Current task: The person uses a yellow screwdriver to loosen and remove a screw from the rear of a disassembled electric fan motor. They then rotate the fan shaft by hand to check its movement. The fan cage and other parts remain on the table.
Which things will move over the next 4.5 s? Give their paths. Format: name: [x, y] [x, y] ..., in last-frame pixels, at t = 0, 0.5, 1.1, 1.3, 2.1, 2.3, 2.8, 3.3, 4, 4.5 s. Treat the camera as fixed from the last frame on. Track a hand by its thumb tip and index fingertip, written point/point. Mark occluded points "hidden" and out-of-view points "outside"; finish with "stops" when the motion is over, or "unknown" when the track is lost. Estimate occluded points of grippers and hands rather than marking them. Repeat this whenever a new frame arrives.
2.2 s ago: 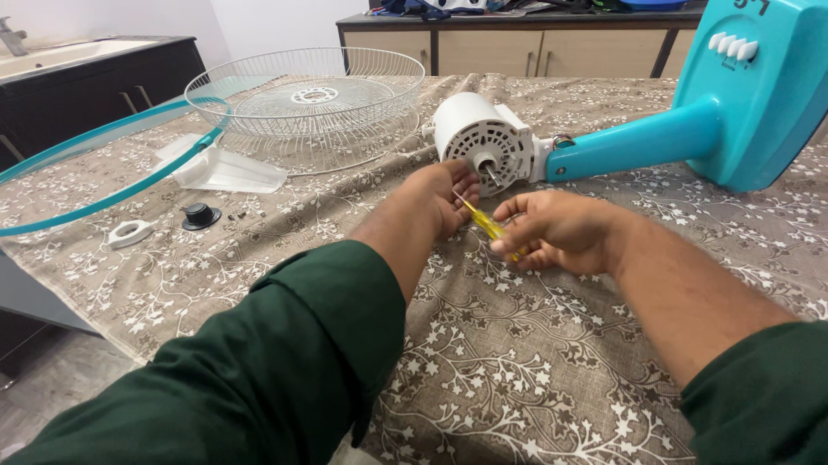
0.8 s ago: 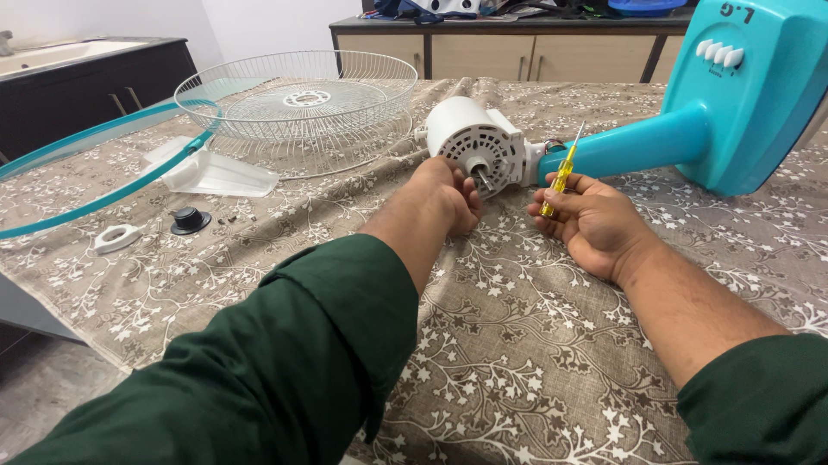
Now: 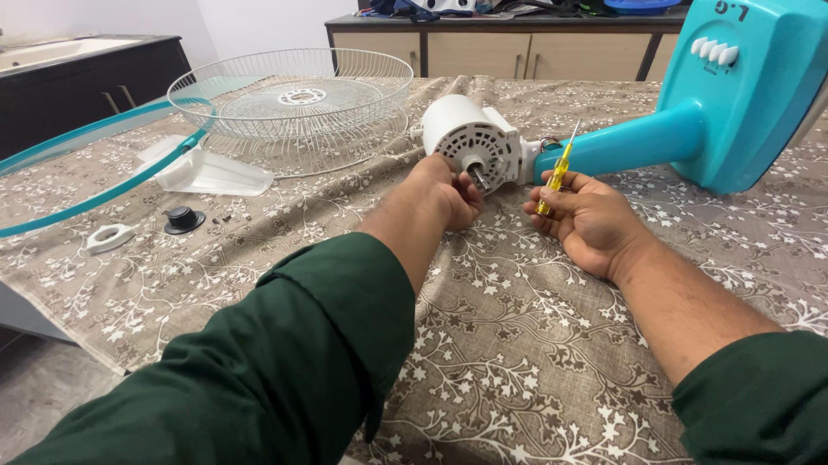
yellow screwdriver: [559, 172] [560, 174] [536, 185] [536, 184] [539, 183] [535, 184] [515, 198] [514, 198] [503, 200] [505, 210]
left hand: [456, 170]/[462, 171] [459, 192]/[464, 193] [401, 219]/[399, 214] [377, 212]/[370, 211] [289, 209]/[275, 200] [337, 197]/[328, 190] [460, 200]/[443, 185] [464, 208]/[451, 202] [469, 209]/[459, 209] [513, 233]/[508, 200]
right hand: [547, 189]/[544, 178] [547, 193]/[545, 181] [527, 207]/[528, 195] [527, 207]/[526, 194] [528, 205]/[527, 194] [524, 206]/[521, 195] [518, 210]/[510, 198] [517, 201]/[509, 216] [513, 197]/[490, 204] [514, 196]/[495, 201]

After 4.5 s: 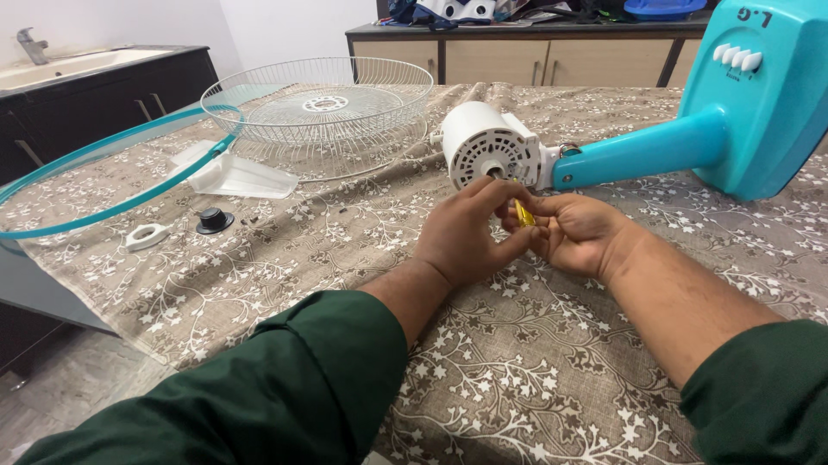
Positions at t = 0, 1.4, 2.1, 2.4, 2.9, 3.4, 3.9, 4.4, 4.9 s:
left hand: [529, 233]/[525, 200] [535, 228]/[525, 211] [533, 231]/[514, 216] [526, 230]/[521, 213] [543, 221]/[514, 217] [524, 197]/[539, 212] [522, 199]/[535, 210] [514, 197]/[529, 209] [517, 204]/[529, 208]
right hand: [530, 198]/[511, 202] [530, 195]/[508, 200] [518, 195]/[502, 202] [519, 183]/[500, 196] [524, 174]/[504, 196] [523, 171]/[512, 202] [524, 166]/[502, 198] [526, 178]/[509, 199] [524, 185]/[509, 201]

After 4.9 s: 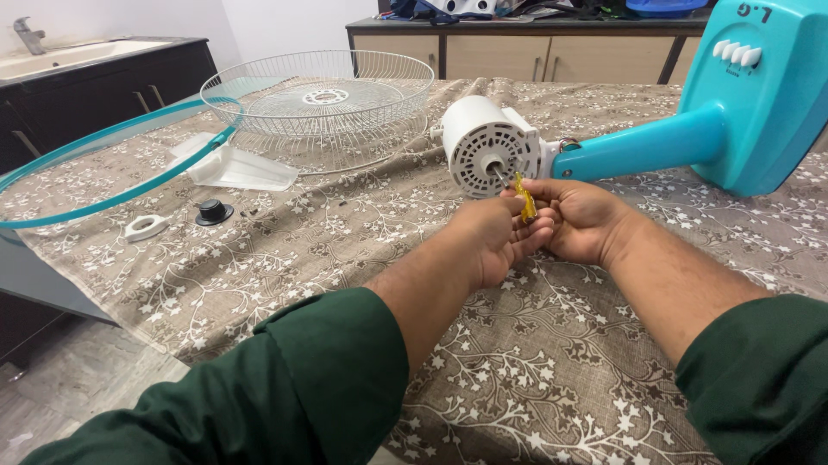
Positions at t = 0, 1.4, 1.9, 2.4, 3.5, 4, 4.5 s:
yellow screwdriver: [523, 196] [528, 207] [523, 208] [524, 207] [520, 199] [481, 187] [424, 171]
left hand: [517, 198]/[529, 202] [527, 188]/[536, 206] [524, 189]/[536, 207] [522, 191]/[535, 205] [516, 192]/[529, 200] [462, 187]/[481, 206] [436, 183]/[419, 181]
right hand: [525, 179]/[509, 194] [517, 178]/[512, 196] [528, 182]/[521, 195] [529, 177]/[518, 194] [528, 167]/[516, 187] [525, 161]/[512, 177] [512, 155]/[508, 168]

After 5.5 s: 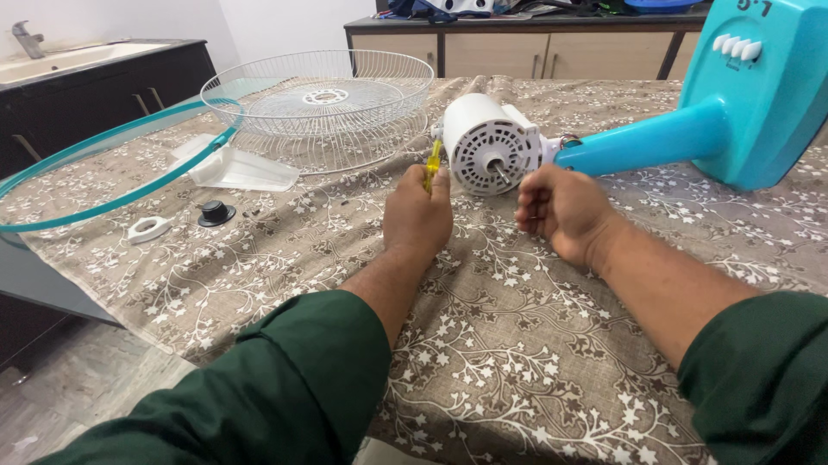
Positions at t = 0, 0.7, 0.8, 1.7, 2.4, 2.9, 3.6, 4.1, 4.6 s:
yellow screwdriver: [432, 164] [490, 187] [489, 184] [320, 189] [476, 157] [540, 184] [541, 192] [578, 182] [577, 187]
left hand: [444, 169]/[438, 188] [494, 202]/[479, 223] [492, 204]/[478, 221] [324, 202]/[303, 201] [482, 183]/[473, 177] [510, 179]/[491, 194] [484, 167]/[479, 176] [493, 155]/[503, 169] [466, 151]/[474, 167]
right hand: [526, 182]/[531, 192] [496, 210]/[495, 212] [494, 213]/[492, 211] [493, 215]/[492, 213] [512, 191]/[509, 201] [544, 172]/[525, 187] [536, 175]/[524, 182] [570, 174]/[567, 177] [568, 177]/[565, 178]

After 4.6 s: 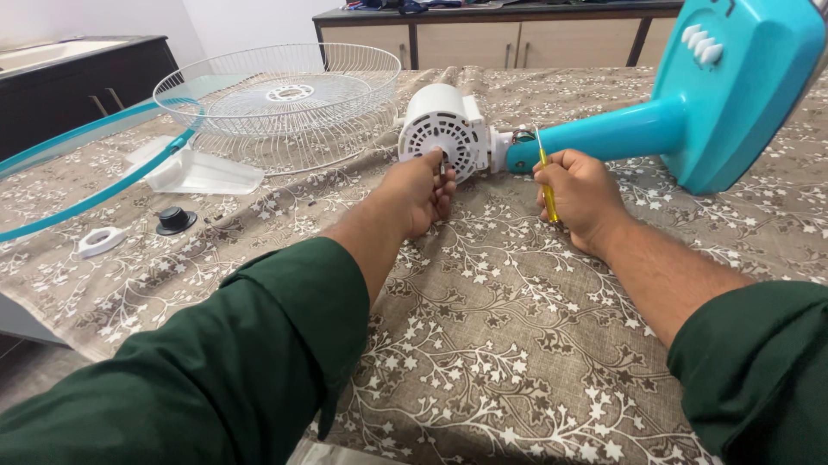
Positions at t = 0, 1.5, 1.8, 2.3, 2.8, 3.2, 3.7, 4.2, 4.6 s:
yellow screwdriver: [546, 183] [331, 180] [342, 184] [324, 192] stops
teal fan body with white motor: [598, 138] [597, 142] [595, 143] [603, 129] [603, 132] [591, 120] [588, 112] stops
left hand: [437, 150]/[445, 166] [308, 181]/[328, 187] [322, 175]/[328, 184] [391, 159]/[387, 165] [451, 166]/[454, 194] [454, 170]/[455, 190] [456, 171]/[450, 195] [466, 167]/[457, 194] [453, 147]/[467, 170]
right hand: [537, 172]/[536, 174] [707, 151]/[802, 133] [702, 164]/[759, 157] [694, 177]/[752, 156] [761, 127]/[784, 105] [758, 153]/[757, 144] [639, 171]/[659, 137] [557, 213]/[567, 201] [550, 204]/[566, 201]

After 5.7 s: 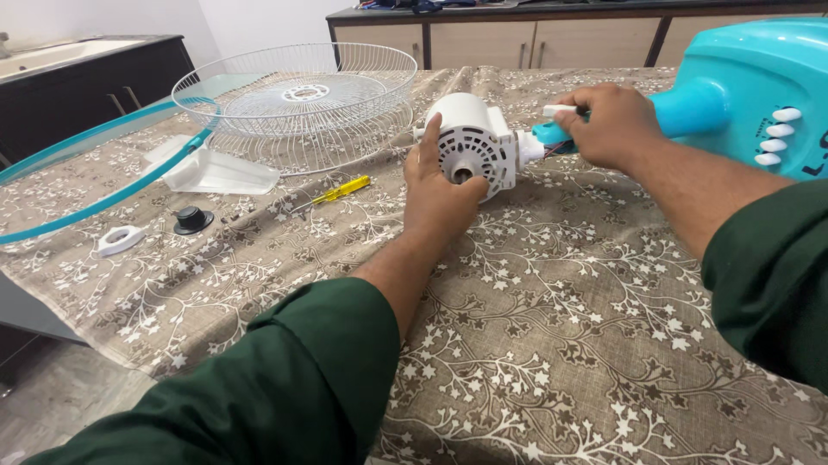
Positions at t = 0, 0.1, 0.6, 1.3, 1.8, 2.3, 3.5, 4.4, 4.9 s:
left hand: [477, 183]/[432, 109] [475, 184]/[433, 111] [475, 182]/[434, 110] [477, 174]/[407, 146] [473, 172]/[412, 148] stops
right hand: [556, 116]/[560, 106] [561, 114]/[556, 106] [558, 119]/[555, 108] [550, 130]/[565, 114] [578, 117]/[558, 108] [568, 117]/[569, 91] [581, 119]/[565, 116] [583, 119]/[560, 110] [560, 117]/[558, 101]

